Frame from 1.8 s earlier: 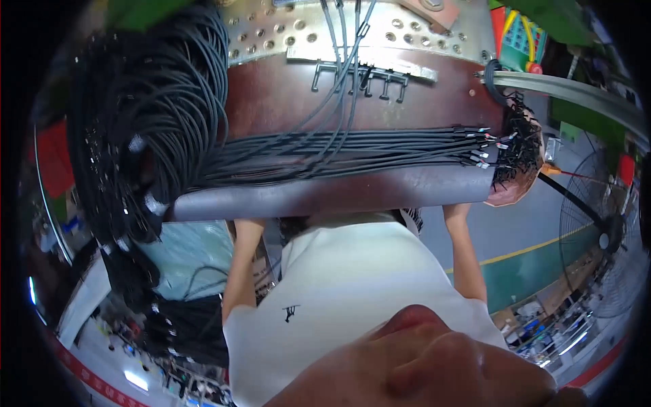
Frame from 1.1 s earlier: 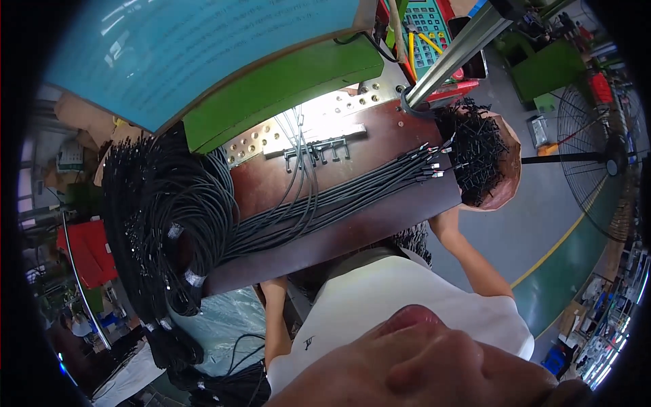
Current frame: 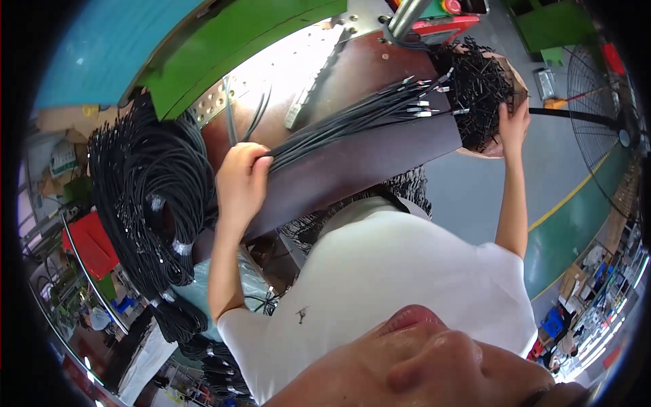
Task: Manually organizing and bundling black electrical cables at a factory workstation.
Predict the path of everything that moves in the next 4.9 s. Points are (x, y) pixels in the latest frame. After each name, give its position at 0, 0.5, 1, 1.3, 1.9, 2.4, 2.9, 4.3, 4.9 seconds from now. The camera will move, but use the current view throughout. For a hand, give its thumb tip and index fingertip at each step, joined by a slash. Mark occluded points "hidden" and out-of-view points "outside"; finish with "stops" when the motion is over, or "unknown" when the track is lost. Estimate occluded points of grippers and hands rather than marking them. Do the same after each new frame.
slotted metal fixture bar: (315, 76) (315, 76) (310, 119) (303, 122) (300, 125) (301, 123) (298, 122) (311, 118) (311, 117)
small bunch of black cables: hidden (400, 98) (304, 164) (307, 179) (296, 185) (297, 183) (291, 197) (324, 183) (328, 172)
left hand: (266, 158)/(263, 155) (402, 107)/(405, 121) (308, 149)/(329, 143) (311, 158)/(330, 156) (284, 160)/(307, 163) (283, 160)/(307, 162) (266, 157)/(292, 151) (319, 144)/(343, 176) (326, 128)/(348, 161)
right hand: (512, 102)/(523, 93) (410, 141)/(400, 123) (324, 111)/(312, 99) (330, 116)/(316, 113) (314, 122)/(310, 117) (312, 118)/(308, 115) (336, 102)/(306, 98) (349, 98)/(345, 93) (349, 102)/(342, 95)

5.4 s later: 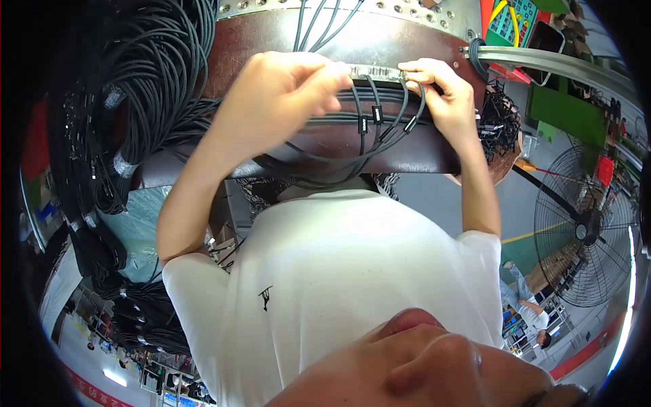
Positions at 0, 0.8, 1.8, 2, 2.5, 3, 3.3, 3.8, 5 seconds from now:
slotted metal fixture bar: hidden hidden (360, 23) (360, 23) (360, 23) (360, 23) (360, 23) (360, 23) (377, 37)
black plastic molding runner: hidden hidden (361, 33) (361, 33) (361, 33) (361, 33) (361, 33) (361, 33) (370, 46)
small bunch of black cables: (310, 41) (341, 47) hidden hidden hidden hidden hidden hidden hidden
small bunch of black cables: (361, 153) (358, 163) (324, 76) (294, 35) (303, 53) (310, 52) stops
left hand: (336, 76)/(338, 86) outside/(390, 12) (355, 7)/(381, 37) outside outside outside (257, 145)/(269, 127) (240, 170)/(239, 163) (306, 91)/(312, 79)
right hand: (414, 83)/(411, 78) outside outside outside outside outside (509, 121)/(521, 107) (421, 168)/(423, 161) (399, 53)/(396, 29)

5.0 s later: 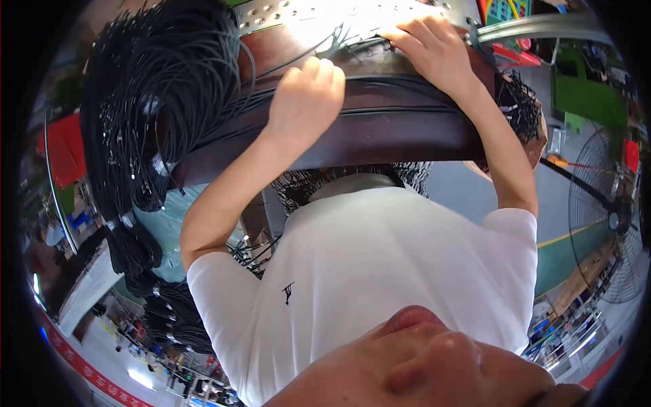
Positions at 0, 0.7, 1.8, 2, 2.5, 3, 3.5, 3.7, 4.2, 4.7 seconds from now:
slotted metal fixture bar: (378, 35) (385, 33) (360, 61) (365, 65) (362, 62) (374, 60) (392, 63) stops
small bunch of black cables: hidden (461, 98) (332, 122) (338, 119) (354, 130) (355, 128) (348, 128) (345, 110) (320, 99) (317, 105)
left hand: (325, 91)/(328, 80) (461, 109)/(454, 120) (339, 100)/(363, 106) (338, 96)/(364, 103) (358, 98)/(381, 113) (358, 90)/(378, 115) (349, 82)/(367, 102) (343, 76)/(359, 93) (315, 69)/(328, 80) (311, 73)/(331, 85)
right hand: (403, 48)/(394, 25) (507, 127)/(510, 113) (388, 63)/(374, 51) (379, 77)/(366, 63) (388, 66)/(367, 51) (382, 64)/(385, 58) (460, 162)/(465, 157) (429, 142)/(440, 130) (449, 140)/(451, 132) (493, 166)/(492, 164)

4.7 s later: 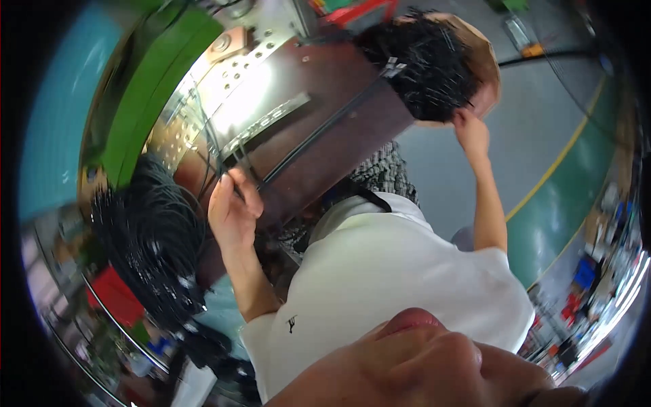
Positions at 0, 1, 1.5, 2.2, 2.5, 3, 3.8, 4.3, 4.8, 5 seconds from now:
small bunch of black cables: (212, 148) (212, 148) (212, 148) (221, 137) (202, 138) hidden hidden hidden hidden hidden
small bunch of black cables: (242, 193) (275, 187) (300, 195) (265, 216) (265, 216) (265, 216) (208, 149) (240, 156) (239, 150) (239, 150)
left hand: (221, 176)/(240, 174) (256, 166)/(291, 175) (238, 175)/(246, 160) (181, 90)/(190, 84) (172, 94)/(178, 78) (140, 233)/(154, 250) (185, 99)/(197, 89) (172, 95)/(171, 92) (177, 87)/(174, 86) (174, 89)/(168, 87)
right hand: (458, 113)/(456, 111) (297, 120)/(283, 117) (307, 102)/(294, 102) (258, 99)/(248, 97) (200, 33)/(205, 27) (211, 81)/(206, 73) (180, 70)/(177, 68) (196, 54)/(197, 49) (198, 56)/(204, 39) (208, 47)/(219, 34)

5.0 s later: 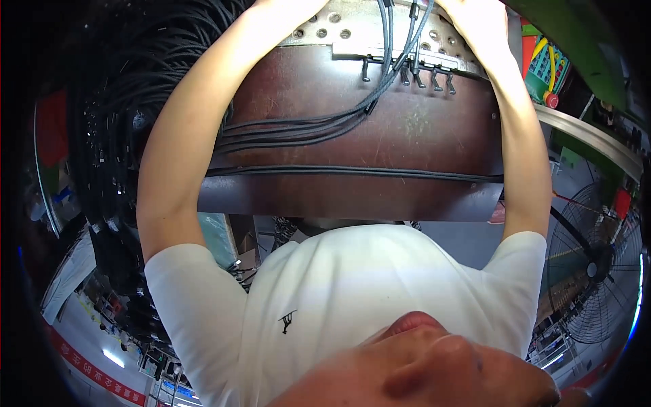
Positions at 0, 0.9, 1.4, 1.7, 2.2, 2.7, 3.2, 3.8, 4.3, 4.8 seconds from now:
large tied black cable bundle: hidden hidden hidden (252, 347) (252, 347) (252, 347) (237, 346) outside outside hidden
large tied black cable bundle: hidden hidden hidden hidden (203, 299) (188, 306) (189, 281) (189, 281) hidden hidden
left hand: outside (267, 186)/(266, 179) (295, 169)/(287, 157) (138, 284)/(138, 268) (151, 321)/(156, 326) (135, 333)/(141, 340) (168, 329)/(176, 328) outside unknown
right hand: outside (450, 190)/(456, 182) (427, 143)/(431, 124) (426, 187)/(422, 173) (395, 138)/(391, 136) (397, 94)/(391, 93) (409, 94)/(409, 88) (352, 105)/(345, 101) outside unknown

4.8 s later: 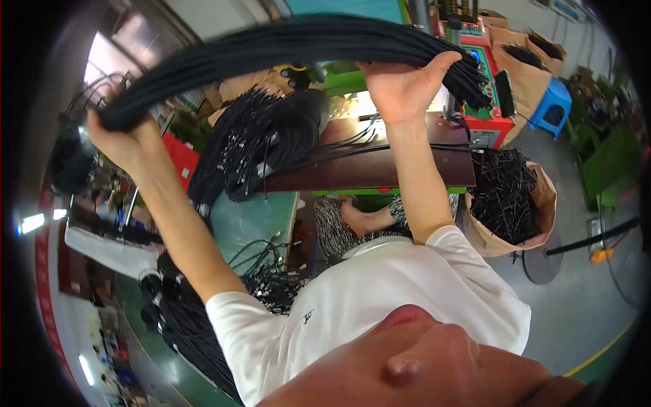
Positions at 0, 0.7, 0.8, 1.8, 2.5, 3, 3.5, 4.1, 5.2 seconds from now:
large tied black cable bundle: (295, 43) (338, 99) (337, 101) (345, 127) (358, 149) (371, 161) (369, 203) (374, 215) (366, 183)
left hand: (91, 116)/(102, 95) (341, 109)/(312, 82) (340, 106)/(318, 83) (349, 126)/(348, 117) (363, 149)/(354, 151) (373, 158)/(375, 161) (400, 176)/(402, 153) (297, 245)/(287, 204) (263, 182)/(266, 161)
right hand: (467, 60)/(403, 20) (289, 104)/(295, 74) (286, 106)/(291, 71) (291, 106)/(285, 36) (367, 80)/(365, 73) (356, 124)/(365, 83) (417, 172)/(420, 149) (435, 165)/(427, 154) (460, 140)/(444, 143)

